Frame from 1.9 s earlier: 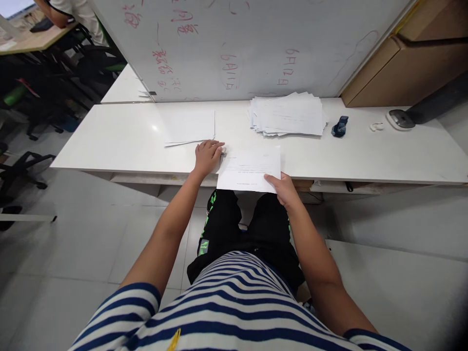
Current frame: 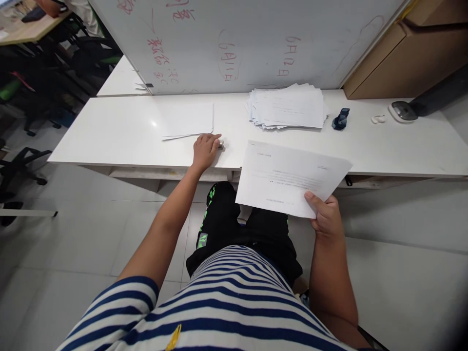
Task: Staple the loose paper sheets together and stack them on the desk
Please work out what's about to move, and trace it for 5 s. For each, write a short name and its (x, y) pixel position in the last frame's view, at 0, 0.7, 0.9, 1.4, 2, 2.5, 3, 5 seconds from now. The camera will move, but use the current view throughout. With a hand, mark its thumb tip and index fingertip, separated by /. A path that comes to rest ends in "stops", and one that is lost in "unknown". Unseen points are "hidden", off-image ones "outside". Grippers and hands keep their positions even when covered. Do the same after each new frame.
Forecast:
printed paper sheets: (290, 179) (288, 182) (283, 181) (221, 108) (183, 123) stops
right hand: (305, 192)/(305, 182) (304, 192)/(304, 183) (300, 191)/(300, 182) (233, 119)/(236, 118) (199, 122)/(203, 117) (261, 130)/(264, 111) (271, 130)/(271, 123) unknown

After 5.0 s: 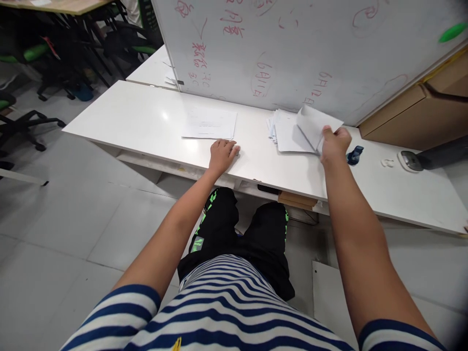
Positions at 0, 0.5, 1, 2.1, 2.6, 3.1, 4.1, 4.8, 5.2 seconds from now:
printed paper sheets: hidden (272, 176) (283, 179) (291, 185) (277, 177) (274, 178) (269, 196) (285, 155) (269, 164)
left hand: (237, 147)/(236, 144) (240, 152)/(239, 143) (266, 193)/(271, 184) (268, 170)/(265, 174) (248, 148)/(243, 160) unknown

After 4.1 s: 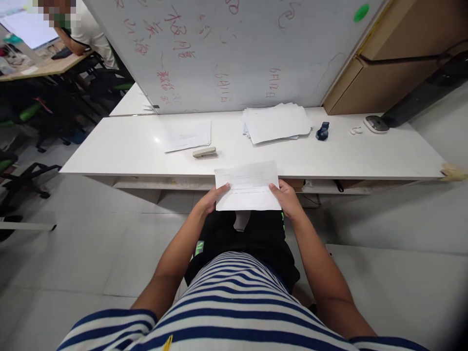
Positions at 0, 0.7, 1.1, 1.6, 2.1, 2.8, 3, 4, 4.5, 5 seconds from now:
printed paper sheets: (247, 186) (249, 146) (240, 158) (253, 162) (243, 179) stops
beige stapler: (205, 152) (205, 152) (205, 152) (205, 152) (215, 157) (219, 155) stops
left hand: (230, 185)/(232, 186) (231, 156)/(233, 157) (230, 161)/(232, 164) (222, 152)/(217, 142) (216, 153)/(217, 158) (222, 147)/(223, 147) stops
right hand: (269, 184)/(266, 183) (255, 160)/(262, 151) (254, 169)/(256, 164) (268, 176)/(269, 174) (256, 188)/(256, 188) stops

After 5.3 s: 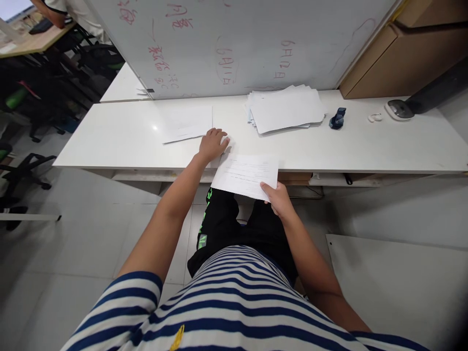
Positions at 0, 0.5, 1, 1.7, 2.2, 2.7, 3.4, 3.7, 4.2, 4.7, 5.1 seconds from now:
printed paper sheets: (246, 176) (247, 174) (257, 177) (269, 181) (265, 163) (201, 113) (185, 125) stops
white paper sheets with blank back: (288, 111) (288, 111) (288, 111) (288, 111) (288, 111) (288, 111) (288, 111) (288, 111) (302, 115) (320, 150) (253, 166)
beige stapler: (224, 147) (223, 149) (222, 150) (221, 152) hidden hidden hidden hidden hidden (214, 149) (214, 149)
left hand: (227, 140)/(227, 135) (229, 141)/(229, 134) (228, 138)/(228, 135) (227, 139)/(228, 136) (227, 139)/(228, 138) (230, 139)/(227, 137) (229, 140)/(228, 139) (228, 139)/(227, 139) (227, 136)/(225, 139) (220, 123)/(224, 128) (245, 167)/(249, 166)
right hand: (260, 183)/(260, 182) (261, 181)/(261, 180) (272, 183)/(273, 181) (287, 189)/(286, 183) (283, 175)/(286, 170) (224, 119)/(224, 117) (233, 117)/(241, 107) (263, 136)/(267, 121) (327, 127)/(320, 124) (306, 167)/(306, 155) (248, 206)/(240, 192)

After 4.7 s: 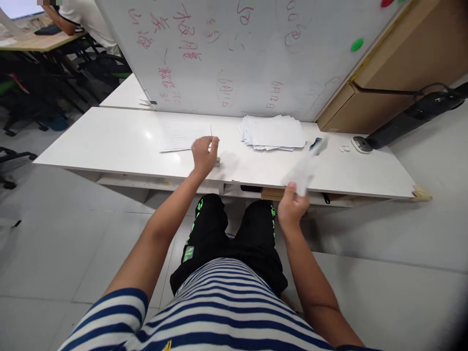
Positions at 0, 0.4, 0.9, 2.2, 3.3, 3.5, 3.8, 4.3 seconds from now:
white paper sheets with blank back: (303, 171) (246, 180) (249, 195) (241, 174) (250, 190) (251, 190) (246, 187) (241, 185)
left hand: (219, 139)/(222, 144) (239, 180)/(242, 180) (227, 169)/(242, 181) (219, 181)/(212, 168) (253, 214)/(250, 186) (234, 182)/(232, 171) (215, 150)/(215, 147) (215, 152)/(217, 150)
right hand: (291, 185)/(291, 174) (239, 218)/(232, 204) (266, 204)/(264, 202) (275, 204)/(270, 201) (278, 192)/(262, 192) (264, 197)/(262, 194) (264, 194)/(263, 190) (257, 189)/(257, 186)

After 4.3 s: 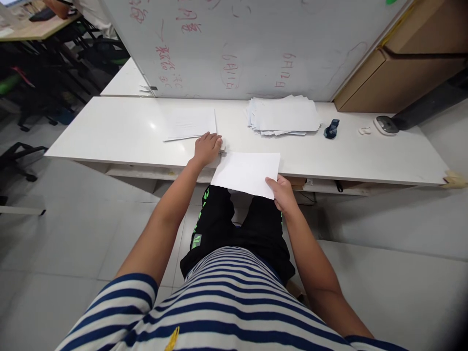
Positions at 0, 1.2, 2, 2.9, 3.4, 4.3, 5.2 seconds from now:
white paper sheets with blank back: (247, 174) (248, 174) (250, 174) (266, 187) (243, 141) (188, 119) (188, 119)
left hand: (219, 139)/(221, 137) (220, 141)/(224, 141) (220, 139)/(221, 137) (219, 139)/(222, 139) (222, 145)/(223, 139) (222, 139)/(224, 144) (219, 139)/(219, 147)
right hand: (264, 177)/(264, 174) (264, 177)/(264, 174) (267, 178)/(266, 175) (287, 194)/(287, 189) (264, 152)/(265, 150) (229, 114)/(235, 102) (270, 127)/(267, 127)

